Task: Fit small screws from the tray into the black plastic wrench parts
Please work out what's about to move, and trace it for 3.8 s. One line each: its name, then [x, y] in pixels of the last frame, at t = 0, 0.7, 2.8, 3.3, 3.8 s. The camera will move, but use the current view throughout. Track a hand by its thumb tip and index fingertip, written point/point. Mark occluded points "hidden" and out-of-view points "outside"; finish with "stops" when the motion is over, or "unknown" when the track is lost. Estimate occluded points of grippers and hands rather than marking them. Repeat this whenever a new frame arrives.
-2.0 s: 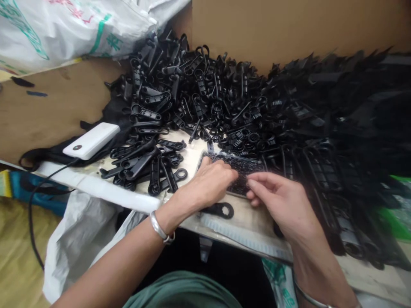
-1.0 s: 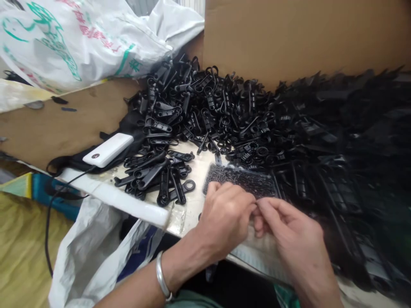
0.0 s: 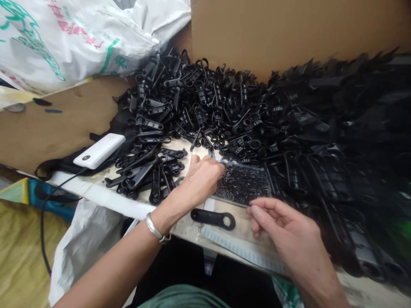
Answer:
left hand: [212, 172]/[215, 182] [218, 179]/[214, 187] unknown
right hand: [250, 206]/[250, 207] [247, 206]/[246, 207] [219, 178]/[218, 175] [222, 176]/[229, 177] [231, 183]/[233, 181]

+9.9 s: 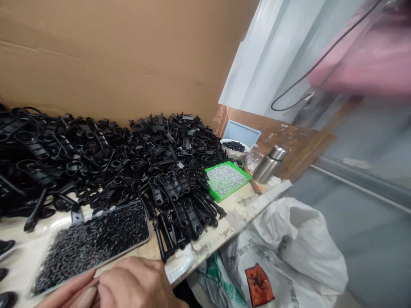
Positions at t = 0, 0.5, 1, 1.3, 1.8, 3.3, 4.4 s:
small dark screw: hidden hidden [120, 274] [116, 286] [99, 305] hidden hidden

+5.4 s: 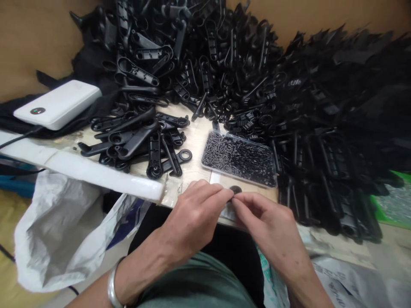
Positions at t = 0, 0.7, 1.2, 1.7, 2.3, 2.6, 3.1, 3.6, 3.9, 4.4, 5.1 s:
black plastic wrench part: [231, 192] [225, 191] [233, 188] [237, 188] [213, 184] [206, 177] [189, 182] [189, 182] [189, 182] [189, 182] [206, 178]
small dark screw: hidden [243, 197] hidden hidden [243, 192] [243, 192] [253, 199] [251, 203] [253, 201] [250, 200] [255, 200]
left hand: [224, 204]/[236, 199] [225, 203]/[231, 192] [227, 209]/[241, 199] [231, 218]/[248, 207] [208, 199]/[218, 190] [229, 194]/[232, 193] [240, 195]/[241, 202] [247, 199]/[246, 208] [248, 199]/[250, 207] [247, 198]/[248, 208] [197, 181]/[207, 176]
right hand: [236, 200]/[233, 207] [246, 199]/[242, 202] [240, 199]/[235, 198] [241, 197]/[235, 198] [264, 198]/[258, 194] [250, 195]/[242, 191] [259, 202]/[254, 201] [257, 204]/[252, 206] [257, 204]/[254, 203] [254, 203]/[251, 204] [259, 203]/[255, 204]

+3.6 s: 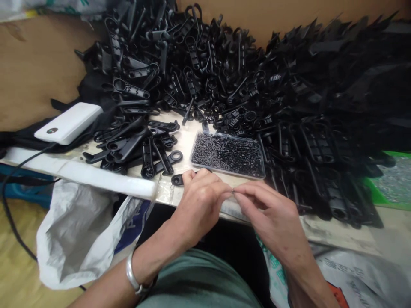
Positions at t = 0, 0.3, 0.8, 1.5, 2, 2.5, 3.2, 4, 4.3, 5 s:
black plastic wrench part: [180, 179] [180, 179] [180, 179] [195, 175] [219, 195] [217, 196] [216, 197] [218, 196] [219, 196] [224, 202]
left hand: [230, 190]/[231, 198] [230, 189]/[234, 197] [228, 188]/[232, 198] [184, 177]/[194, 173] [210, 199]/[220, 191] [214, 202]/[220, 185] [217, 203]/[223, 194] [213, 201]/[220, 195] [216, 202]/[223, 196] [224, 208]/[231, 199]
right hand: [239, 193]/[235, 195] [238, 193]/[236, 192] [236, 192]/[232, 193] [241, 193]/[239, 194] [245, 199]/[242, 203] [234, 201]/[231, 202] [232, 201]/[238, 215] [229, 198]/[233, 211] [237, 194]/[240, 191] [232, 195]/[234, 181]

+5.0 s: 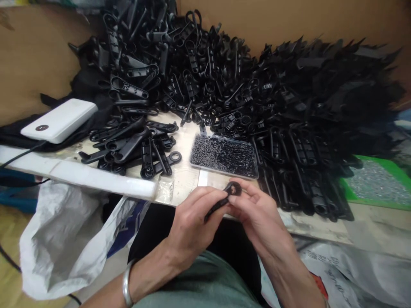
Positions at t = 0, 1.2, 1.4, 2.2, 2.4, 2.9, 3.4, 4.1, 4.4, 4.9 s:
black plastic wrench part: [222, 202] [321, 141] hidden hidden hidden hidden hidden hidden hidden hidden
black plastic wrench part: [162, 157] [162, 157] [162, 157] [185, 185] [193, 185] [198, 189] [201, 187] [210, 185] stops
small dark screw: hidden hidden hidden hidden hidden hidden [234, 164] [229, 170] [234, 168] [232, 166]
left hand: [222, 208]/[229, 199] [154, 186]/[158, 176] [160, 182]/[162, 174] [163, 198]/[178, 185] [169, 196]/[189, 187] [190, 194]/[200, 189] [197, 185]/[204, 182] [213, 162]/[211, 170] [214, 154]/[216, 162] [226, 166]/[224, 162]
right hand: [230, 195]/[231, 182] [326, 128]/[316, 119] [320, 139]/[312, 129] unknown

